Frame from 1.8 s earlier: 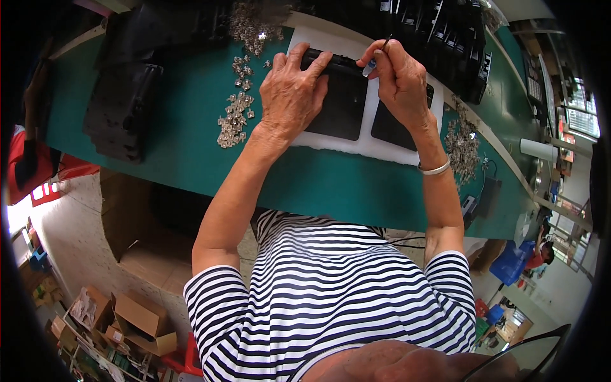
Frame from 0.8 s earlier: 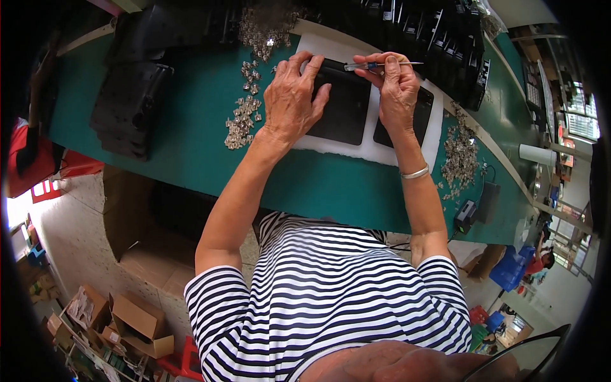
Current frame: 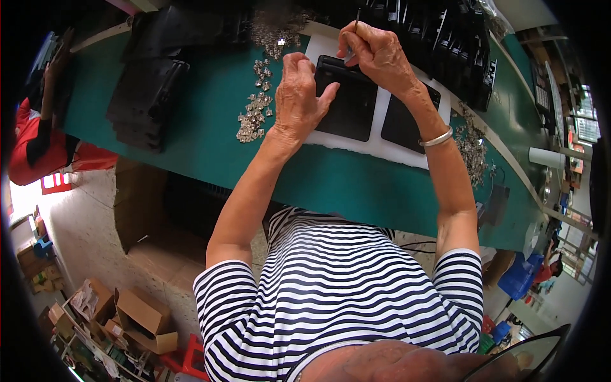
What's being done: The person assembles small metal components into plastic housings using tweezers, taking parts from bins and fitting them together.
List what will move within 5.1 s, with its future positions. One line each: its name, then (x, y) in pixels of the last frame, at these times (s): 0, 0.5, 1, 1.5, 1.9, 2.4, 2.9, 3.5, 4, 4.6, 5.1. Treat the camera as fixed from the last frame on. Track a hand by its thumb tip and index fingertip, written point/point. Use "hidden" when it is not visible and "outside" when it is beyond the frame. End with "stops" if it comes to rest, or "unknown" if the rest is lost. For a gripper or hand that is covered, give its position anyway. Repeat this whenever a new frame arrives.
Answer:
small blue-handled screwdriver: (354, 40) (323, 37) (319, 51) (461, 83) (458, 143) (444, 145) (439, 148) (449, 122) (414, 89) (406, 84) (400, 83)
black plastic housing: (403, 122) (403, 122) (403, 122) (403, 122) (403, 122) (402, 112) (404, 117) (403, 105) stops
left hand: (332, 84)/(313, 65) (336, 86)/(317, 75) (334, 86)/(317, 69) (328, 86)/(310, 72) (387, 105)/(378, 81) (391, 100)/(375, 78) (400, 107)/(382, 86) (418, 146)/(410, 143) (392, 100)/(386, 74) (395, 102)/(386, 76) (390, 105)/(388, 78)
right hand: (344, 34)/(344, 42) (316, 36)/(318, 42) (318, 48)/(323, 49) (470, 77)/(452, 70) (463, 137)/(452, 129) (442, 139)/(434, 133) (437, 137)/(438, 131) (436, 119)/(436, 113) (422, 113)/(421, 94) (413, 103)/(411, 86) (408, 99)/(410, 93)

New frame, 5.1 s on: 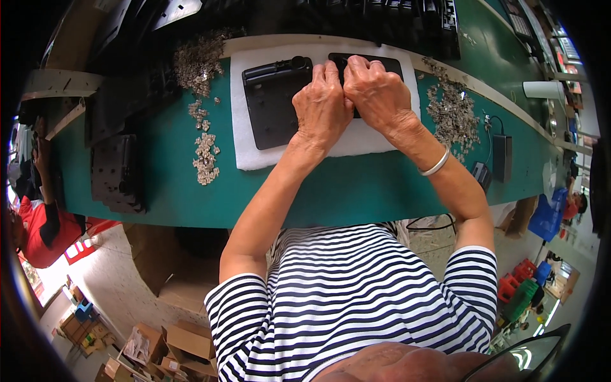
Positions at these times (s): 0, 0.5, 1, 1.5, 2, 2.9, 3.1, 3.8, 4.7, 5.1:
small blue-handled screwdriver: (347, 63) (349, 62) (345, 63) (342, 60) (380, 42) (438, 99) (436, 110) (370, 91) (359, 87) (362, 102)
black plastic housing: (361, 84) (359, 86) (360, 87) (362, 82) (367, 84) (389, 90) (368, 115) (359, 123) (358, 128) (355, 121)
left hand: (343, 92)/(330, 64) (349, 88)/(332, 64) (347, 89)/(330, 64) (343, 93)/(331, 66) (345, 84)/(329, 61) (350, 88)/(348, 58) (344, 91)/(350, 70) (341, 96)/(346, 79) (340, 96)/(345, 76) (331, 134)/(316, 111)
right hand: (362, 78)/(360, 71) (362, 77)/(355, 63) (354, 83)/(357, 65) (359, 76)/(358, 71) (386, 51)/(386, 45) (425, 105)/(419, 102) (434, 114)/(433, 107) (384, 96)/(383, 98) (374, 93)/(379, 96) (373, 107)/(373, 103)

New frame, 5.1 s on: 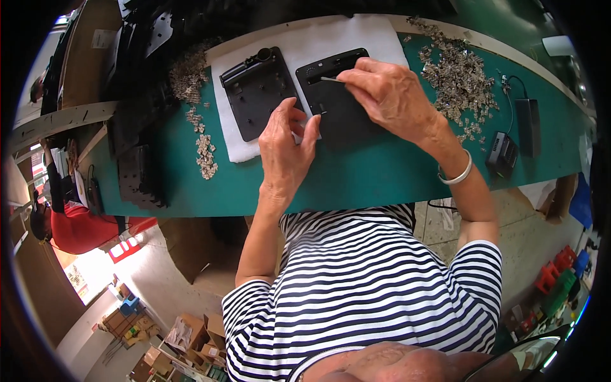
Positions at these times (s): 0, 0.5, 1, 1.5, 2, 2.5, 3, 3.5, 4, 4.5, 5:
small blue-handled screwdriver: (338, 80) (351, 64) (449, 57) (444, 59) (430, 60) (413, 63) (388, 79) (382, 84) (378, 88) (377, 87) (387, 81)
small metal contact clip: hidden hidden hidden hidden hidden (271, 112) (318, 79) (296, 89) (297, 87) (295, 84) (291, 105)
left hand: (315, 119)/(295, 98) (317, 111)/(293, 89) (376, 88)/(379, 74) (248, 166)/(244, 158) (213, 147)/(212, 145) (265, 116)/(266, 118) (316, 71)/(315, 75) (295, 88)/(294, 92) (295, 86)/(294, 92) (297, 85)/(292, 94) (292, 109)/(286, 116)
right hand: (351, 83)/(351, 79) (364, 68)/(368, 68) (447, 56)/(447, 53) (445, 62)/(444, 55) (434, 63)/(431, 56) (416, 66)/(414, 61) (394, 83)/(393, 78) (387, 89)/(388, 87) (382, 92)/(384, 90) (381, 94)/(384, 91) (392, 87)/(391, 81)

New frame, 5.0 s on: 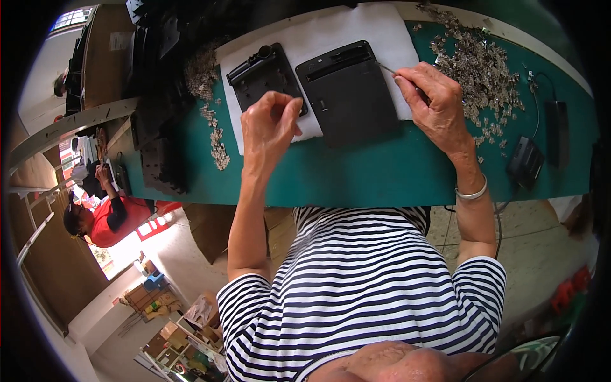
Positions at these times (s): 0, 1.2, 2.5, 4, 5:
small blue-handled screwdriver: (395, 74) (334, 73) (324, 60) (333, 150) (418, 40)
black plastic housing: (347, 94) (349, 98) (359, 108) (371, 88) (366, 91)
left hand: (298, 103)/(293, 110) (329, 88)/(304, 71) (336, 87)/(311, 67) (323, 81)/(338, 57) (351, 65)/(352, 40)
right hand: (400, 80)/(400, 74) (352, 72)/(352, 72) (338, 71)/(340, 68) (342, 139)/(338, 126) (408, 23)/(397, 39)

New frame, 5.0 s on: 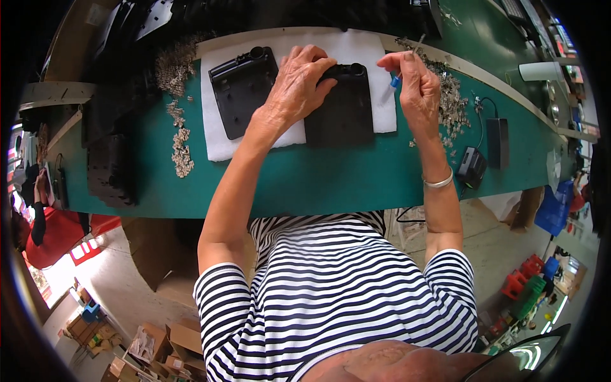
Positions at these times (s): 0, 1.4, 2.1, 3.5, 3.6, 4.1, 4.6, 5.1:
small blue-handled screwdriver: (403, 67) (406, 61) (369, 57) (304, 62) (311, 64) (413, 83) (376, 88) (236, 42)
black plastic housing: (340, 106) (340, 105) (339, 107) (338, 108) (339, 108) (339, 101) (326, 99) (210, 148)
left hand: (329, 81)/(334, 59) (325, 80)/(324, 54) (308, 81)/(314, 64) (311, 81)/(286, 47) (310, 82)/(288, 48) (309, 79)/(301, 50) (291, 82)/(287, 60) (188, 179)/(180, 167)
right hand: (400, 53)/(384, 63) (417, 52)/(400, 55) (369, 48)/(358, 54) (305, 67)/(302, 63) (307, 67)/(307, 65) (411, 72)/(398, 70) (365, 92)/(367, 84) (246, 60)/(243, 38)

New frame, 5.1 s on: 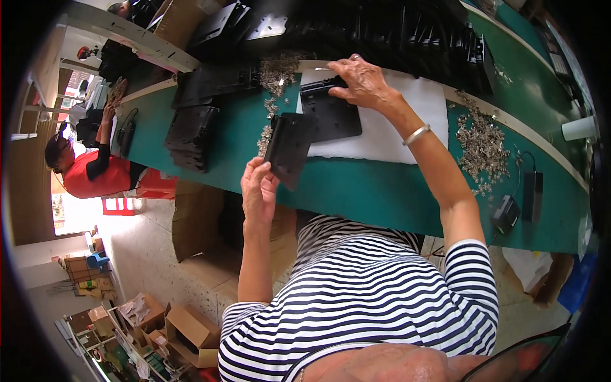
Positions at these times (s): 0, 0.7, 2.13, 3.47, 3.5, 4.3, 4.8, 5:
small blue-handled screwdriver: (329, 69) hidden hidden (474, 56) (475, 56) (422, 90) stops
black plastic housing: (332, 110) (356, 85) (473, 10) hidden hidden hidden hidden hidden
black plastic housing: (290, 147) (317, 101) (471, 17) hidden hidden hidden hidden hidden
black plastic housing: (202, 86) (202, 86) (202, 86) (204, 83) (208, 81) (352, 92) (389, 103) (387, 103)
left hand: (265, 165)/(260, 155) (299, 135)/(294, 125) (332, 124)/(330, 111) (224, 83)/(199, 78) (222, 82)/(198, 79) (322, 104)/(323, 102) (257, 85)/(259, 74) (255, 86)/(256, 75)
right hand: (335, 85)/(335, 67) (363, 96)/(365, 92) outside/(469, 1) (468, 40)/(472, 39) (464, 45)/(468, 44) (395, 98)/(387, 94) (417, 95)/(421, 87) (417, 95)/(419, 90)

